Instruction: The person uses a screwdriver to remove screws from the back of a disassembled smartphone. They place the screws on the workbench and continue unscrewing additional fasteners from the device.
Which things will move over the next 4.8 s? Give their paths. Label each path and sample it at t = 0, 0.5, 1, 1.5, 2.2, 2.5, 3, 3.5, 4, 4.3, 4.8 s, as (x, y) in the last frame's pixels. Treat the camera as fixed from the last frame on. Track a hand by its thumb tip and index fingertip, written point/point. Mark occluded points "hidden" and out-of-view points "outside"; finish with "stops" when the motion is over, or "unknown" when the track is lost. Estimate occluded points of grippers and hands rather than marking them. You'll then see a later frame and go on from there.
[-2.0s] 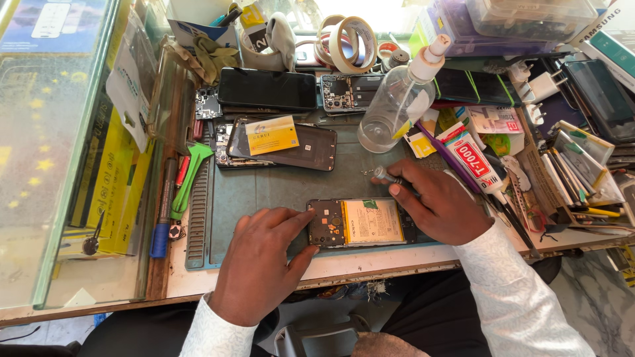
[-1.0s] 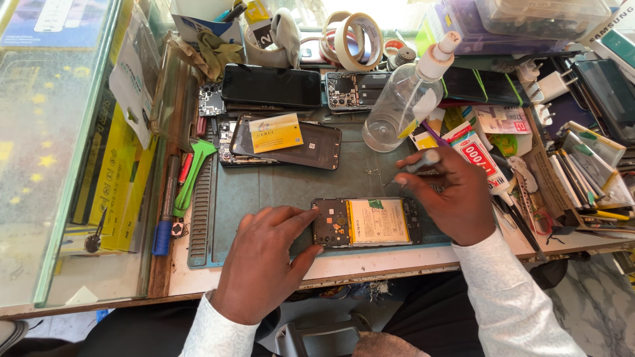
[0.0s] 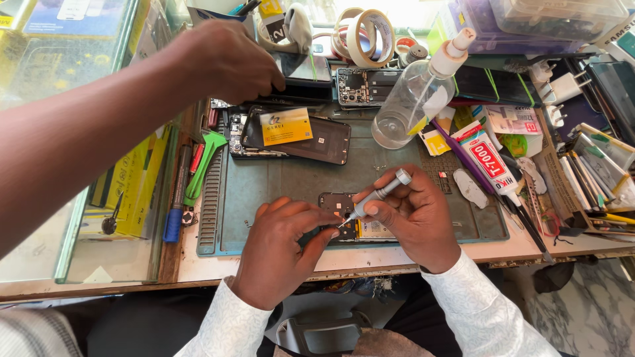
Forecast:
silver precision screwdriver: (376, 196) (376, 198) (376, 202) (380, 202) (372, 205) (372, 207) (355, 215) (343, 219) (333, 225) (332, 221) (329, 219)
left hand: (331, 235)/(335, 223) (330, 227)/(329, 219) (328, 220)/(325, 221) (322, 214)/(324, 222) (325, 217)/(322, 227) (327, 221)/(324, 226) (313, 225)/(309, 206) (315, 230)/(308, 206) (313, 231)/(315, 209) stops
right hand: (373, 207)/(381, 186) (378, 207)/(386, 185) (378, 213)/(388, 188) (380, 213)/(394, 188) (371, 217)/(383, 182) (367, 220)/(385, 175) (352, 227)/(367, 176) (337, 233)/(342, 181) (324, 246)/(323, 196) (326, 238)/(323, 188) (324, 239)/(318, 190)

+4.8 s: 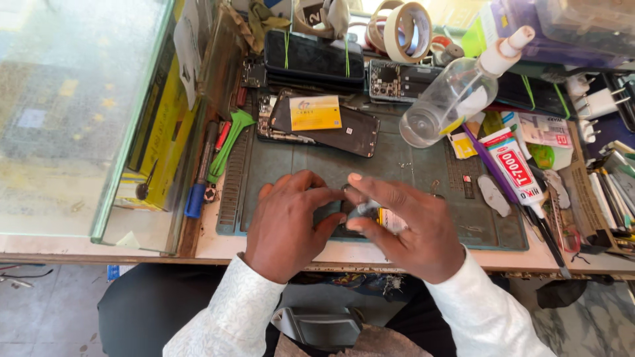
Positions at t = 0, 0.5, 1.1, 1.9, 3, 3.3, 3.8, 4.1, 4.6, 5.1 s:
silver precision screwdriver: (363, 209) (366, 210) (392, 208) (434, 153) (391, 188) (389, 191) (389, 193) (390, 168) (382, 168) (370, 163)
left hand: (339, 220)/(342, 197) (340, 220)/(347, 197) (340, 218)/(342, 195) (346, 225)/(343, 196) (345, 218)/(345, 209) stops
right hand: (354, 228)/(357, 179) (362, 230)/(359, 181) (381, 213)/(393, 184) (423, 160)/(444, 131) (387, 194)/(410, 152) (382, 199)/(406, 159) (374, 203)/(401, 162) (375, 177)/(397, 135) (367, 181)/(384, 138) (352, 179)/(357, 130)

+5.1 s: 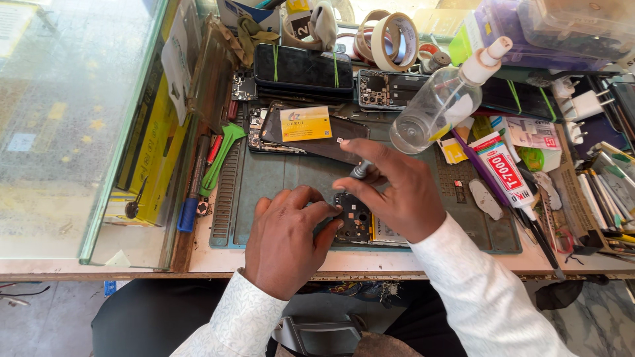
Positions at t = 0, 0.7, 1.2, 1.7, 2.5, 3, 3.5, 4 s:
silver precision screwdriver: (359, 172) (352, 172) (352, 174) (359, 178) (437, 162) (434, 163) (407, 185) (382, 193)
left hand: (336, 225)/(336, 214) (336, 223)/(334, 213) (336, 225)/(334, 213) (338, 225)/(336, 213) (335, 224)/(338, 199) stops
right hand: (342, 188)/(345, 140) (345, 186)/(332, 139) (347, 190)/(338, 143) (349, 192)/(344, 146) (428, 171)/(453, 127) (425, 171)/(446, 130) (396, 196)/(424, 149) (374, 206)/(394, 161)

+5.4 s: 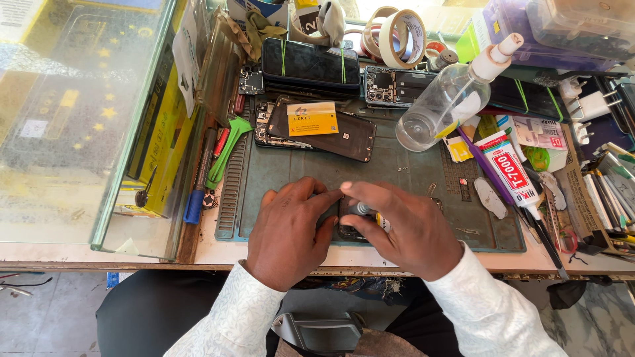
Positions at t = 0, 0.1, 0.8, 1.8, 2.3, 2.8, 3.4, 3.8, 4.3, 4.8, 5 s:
silver precision screwdriver: (361, 208) (361, 200) (369, 189) (363, 200) (455, 160) (446, 161) (414, 181) (383, 175) (377, 173) (365, 185) (366, 184)
right hand: (348, 226)/(354, 183) (353, 216)/(352, 165) (350, 210)/(357, 148) (350, 216)/(351, 163) (442, 165)/(476, 125) (433, 167)/(458, 134) (398, 188)/(430, 142) (365, 182)/(391, 135) (359, 179)/(385, 132) (352, 202)/(363, 153) (358, 199)/(358, 155)

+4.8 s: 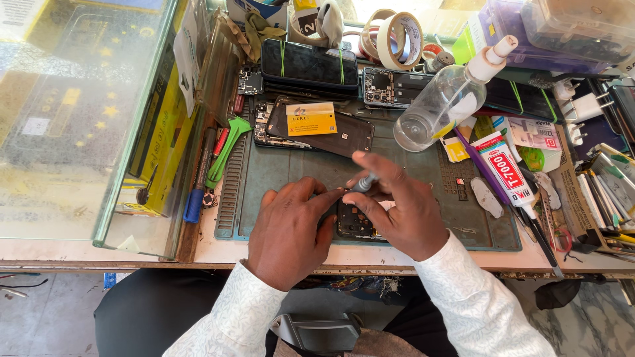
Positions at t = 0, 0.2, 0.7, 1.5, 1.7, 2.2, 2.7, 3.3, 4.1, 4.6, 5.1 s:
silver precision screwdriver: (363, 184) (364, 184) (361, 183) (366, 185) (364, 179) (362, 186) (372, 182) (448, 156) (444, 154) (435, 190) (415, 202)
left hand: (328, 220)/(339, 192) (329, 217)/(339, 190) (333, 219)/(340, 189) (332, 215)/(342, 193) (362, 240)/(370, 223) (392, 297)/(402, 279) (387, 285)/(389, 267) (398, 285)/(383, 279) (386, 256)/(375, 256) (371, 227)/(366, 208) (361, 217)/(361, 209)
right hand: (350, 202)/(361, 154) (356, 199)/(356, 155) (358, 197)/(356, 149) (359, 194)/(356, 154) (359, 193)/(359, 143) (357, 197)/(352, 155) (367, 190)/(379, 147) (435, 161)/(461, 130) (433, 159)/(457, 130) (429, 192)/(463, 161) (411, 210)/(440, 175)

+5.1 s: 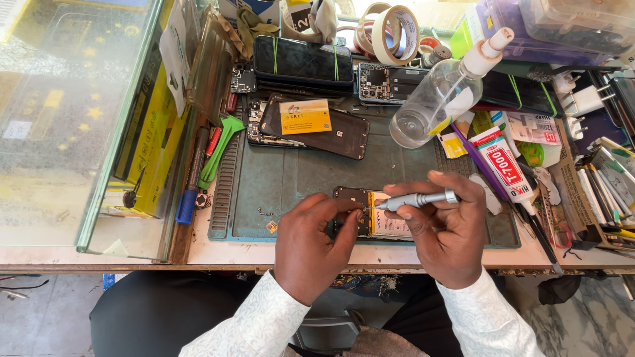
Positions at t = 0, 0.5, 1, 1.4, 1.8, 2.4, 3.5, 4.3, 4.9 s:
silver precision screwdriver: (409, 200) (409, 199) (407, 200) (407, 200) (409, 200) (407, 204) (402, 193) (400, 191) (397, 192)
right hand: (405, 209)/(433, 173) (409, 205)/(435, 166) (409, 206)/(435, 166) (408, 206)/(433, 168) (408, 208)/(436, 169) (406, 213)/(433, 174) (396, 201)/(419, 163) (393, 197)/(414, 158) (392, 198)/(410, 159)

